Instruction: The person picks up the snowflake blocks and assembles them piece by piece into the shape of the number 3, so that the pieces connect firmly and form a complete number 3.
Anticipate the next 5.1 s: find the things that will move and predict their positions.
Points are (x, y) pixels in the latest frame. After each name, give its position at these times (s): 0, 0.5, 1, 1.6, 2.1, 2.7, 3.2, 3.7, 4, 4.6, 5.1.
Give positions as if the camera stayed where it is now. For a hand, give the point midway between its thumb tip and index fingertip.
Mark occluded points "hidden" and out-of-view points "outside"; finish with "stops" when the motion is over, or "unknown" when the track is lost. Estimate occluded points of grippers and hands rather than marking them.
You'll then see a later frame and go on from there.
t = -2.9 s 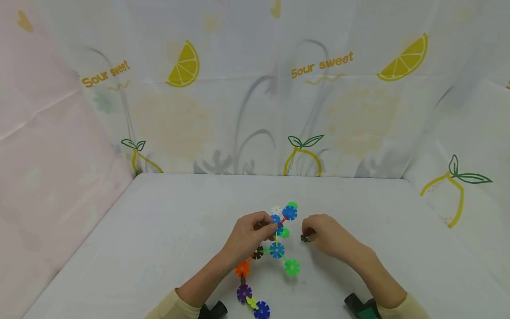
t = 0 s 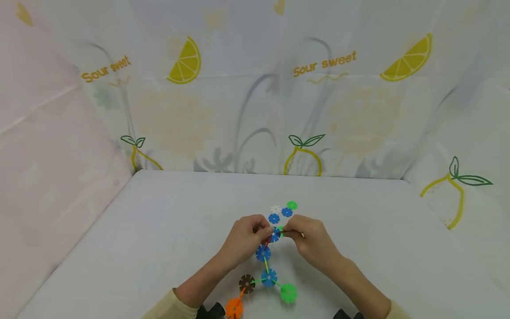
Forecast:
green snowflake block: (282, 229) (282, 229) (291, 244) (290, 252) (292, 254) (292, 257) (288, 257) (292, 253) (292, 237) (294, 222) (293, 224)
right hand: (280, 235) (280, 239) (285, 250) (289, 252) (289, 253) (290, 258) (282, 260) (288, 251) (288, 236) (288, 222) (288, 223)

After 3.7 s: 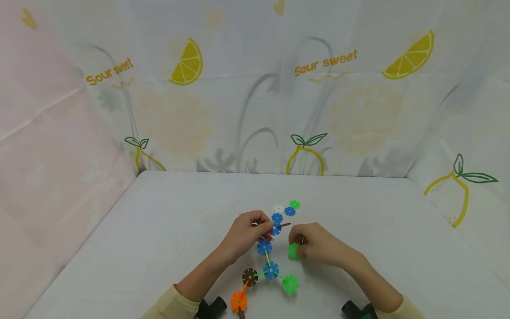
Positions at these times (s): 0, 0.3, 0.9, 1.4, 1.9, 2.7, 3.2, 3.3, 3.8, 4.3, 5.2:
green snowflake block: (294, 252) (294, 235) (296, 221) (295, 222) (295, 222) (294, 223) (293, 224) (292, 223) (292, 218) (285, 214) (277, 213)
left hand: (269, 227) (268, 226) (268, 226) (269, 227) (269, 228) (270, 229) (269, 230) (269, 229) (274, 225) (278, 217) (272, 213)
right hand: (290, 250) (290, 236) (291, 221) (290, 223) (289, 223) (288, 224) (287, 224) (286, 223) (288, 216) (281, 213) (290, 210)

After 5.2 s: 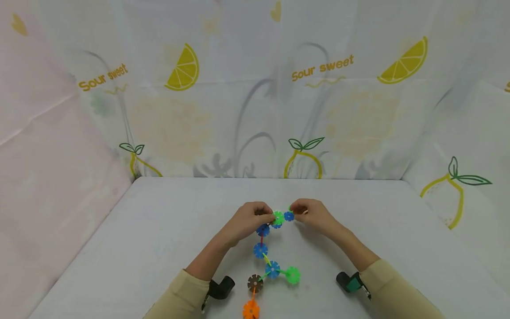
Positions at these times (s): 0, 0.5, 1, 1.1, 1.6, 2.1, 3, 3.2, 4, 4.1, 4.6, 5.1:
green snowflake block: (277, 219) (274, 220) (274, 223) (274, 224) (274, 223) (273, 222) (274, 221) (275, 221) (275, 223) (275, 222) (268, 219) (265, 217)
blue snowflake block: (289, 215) (289, 218) (292, 229) (291, 230) (293, 229) (293, 226) (285, 222) (286, 222) (284, 222) (283, 222) (277, 218) (273, 218)
left hand: (271, 219) (268, 221) (268, 223) (268, 224) (267, 223) (266, 223) (268, 221) (268, 222) (268, 224) (268, 223) (264, 218) (260, 217)
right hand: (289, 214) (284, 218) (286, 225) (286, 226) (289, 231) (290, 229) (284, 228) (285, 228) (281, 227) (280, 226) (276, 222) (274, 226)

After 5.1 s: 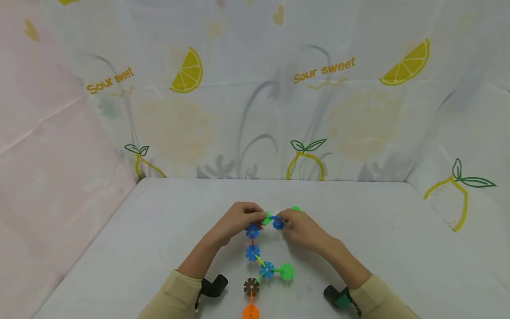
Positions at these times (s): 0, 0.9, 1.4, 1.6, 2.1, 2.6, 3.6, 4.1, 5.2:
multicolored snowflake block chain: (266, 270) (265, 270) (265, 270) (266, 270) (266, 269) (267, 269) (269, 274) (268, 273) (293, 284)
green snowflake block: (266, 218) (264, 218) (264, 219) (264, 219) (264, 218) (266, 218) (269, 221) (268, 221) (268, 234)
blue snowflake block: (278, 225) (282, 234) (282, 236) (284, 234) (287, 220) (286, 218) (286, 219) (285, 219) (282, 222)
right hand: (276, 227) (279, 233) (282, 236) (282, 234) (284, 221) (282, 219) stops

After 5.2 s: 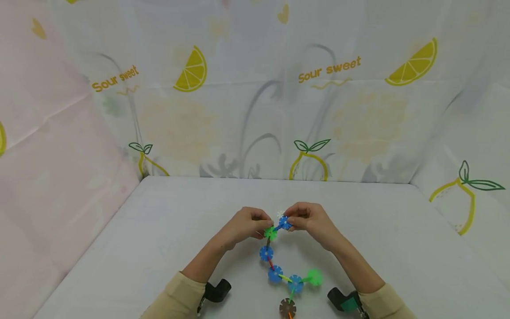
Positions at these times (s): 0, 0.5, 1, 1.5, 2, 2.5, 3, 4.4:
green snowflake block: (270, 234) (266, 238) (264, 238) (260, 238) stops
blue snowflake block: (277, 228) (273, 231) (271, 233) (267, 232) stops
blue snowflake block: (284, 222) (280, 225) (278, 228) (274, 226) stops
white snowflake block: (281, 214) (281, 214) (281, 214) (281, 214) (281, 216) (284, 223) (289, 228) (286, 224)

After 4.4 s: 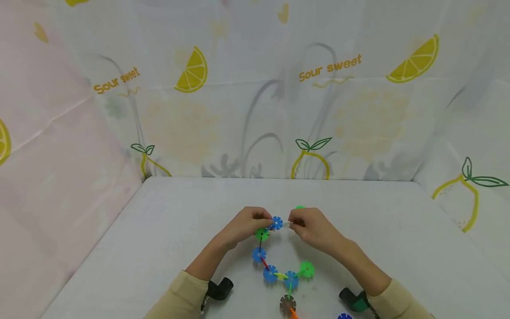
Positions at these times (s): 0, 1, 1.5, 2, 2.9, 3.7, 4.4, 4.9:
green snowflake block: (300, 207) (300, 207) (300, 207) (300, 207) (300, 207) (299, 210) (298, 214) (296, 221)
right hand: (285, 227) (284, 227) (283, 224) (299, 216) (300, 207) (295, 211) (296, 216) (293, 222)

